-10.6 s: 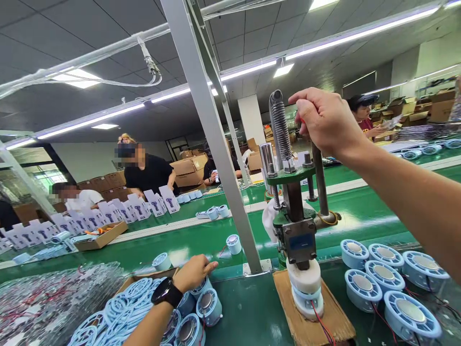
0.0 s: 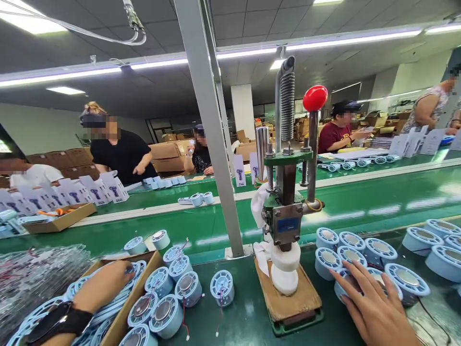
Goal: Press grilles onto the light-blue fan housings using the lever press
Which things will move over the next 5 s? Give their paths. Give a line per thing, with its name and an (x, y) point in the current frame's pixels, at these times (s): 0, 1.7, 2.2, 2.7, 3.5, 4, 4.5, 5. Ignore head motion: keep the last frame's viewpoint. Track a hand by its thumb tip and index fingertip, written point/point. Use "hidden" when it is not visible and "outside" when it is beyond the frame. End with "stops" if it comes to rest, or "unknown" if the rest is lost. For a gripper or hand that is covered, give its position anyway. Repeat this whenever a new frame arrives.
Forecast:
light-blue fan housing: (377, 283) (391, 283) stops
light-blue fan housing: (347, 285) (362, 284) stops
light-blue fan housing: (406, 284) (416, 280) stops
light-blue ring grille: (348, 279) (363, 279) stops
white cloth: (262, 256) (286, 275) (288, 271) (288, 269) (289, 271) (294, 271) (290, 271) (292, 274)
right hand: (346, 295)/(331, 273) (301, 264)/(294, 254) (292, 253)/(290, 258) (297, 248)/(298, 259) (297, 258)/(294, 258) (300, 248)/(297, 253) (296, 249)/(292, 250) (297, 247)/(289, 243)

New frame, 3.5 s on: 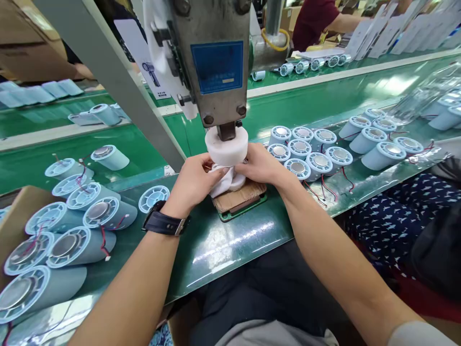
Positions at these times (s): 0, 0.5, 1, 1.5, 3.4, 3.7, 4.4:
white cloth: (225, 180) (233, 178) (228, 180) (228, 183) (225, 188) (228, 186) (234, 188)
left hand: (228, 168)/(226, 169) (230, 164)/(226, 154) (231, 165)/(232, 151) unknown
right hand: (235, 166)/(233, 166) (239, 155)/(236, 160) (234, 156)/(230, 159) (236, 154)/(227, 152) (234, 159)/(235, 165) (232, 159)/(231, 162) (230, 162)/(231, 151)

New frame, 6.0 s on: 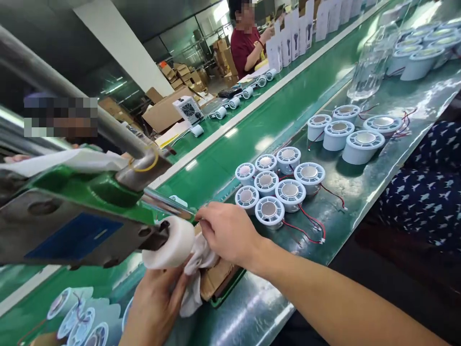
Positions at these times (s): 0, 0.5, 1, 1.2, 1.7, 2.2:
white cloth: (197, 269) (196, 260) (195, 262) (202, 255) (209, 260) (212, 251)
left hand: (194, 268)/(196, 258) (187, 260)/(190, 250) (186, 273)/(196, 254) (189, 264)/(190, 243) (210, 279)/(213, 250) (206, 269)/(205, 247)
right hand: (203, 220)/(197, 223) (206, 230)/(202, 227) (203, 228)/(201, 226) (209, 227)/(204, 227) (209, 226)/(202, 229) (212, 224)/(207, 225)

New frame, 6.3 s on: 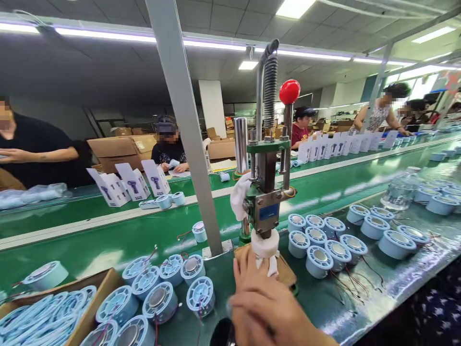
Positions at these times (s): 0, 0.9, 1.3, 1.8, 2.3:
white cloth: (268, 264) (255, 261) (259, 263) (264, 271) (263, 266)
left hand: (273, 271)/(276, 255) (253, 263)/(255, 245) (252, 260)/(252, 245) (253, 260)/(250, 248) (253, 261)/(251, 250)
right hand: (244, 315)/(226, 305) (261, 267)/(258, 246) (270, 271)/(268, 249) (278, 277)/(266, 265) (279, 277)/(269, 253)

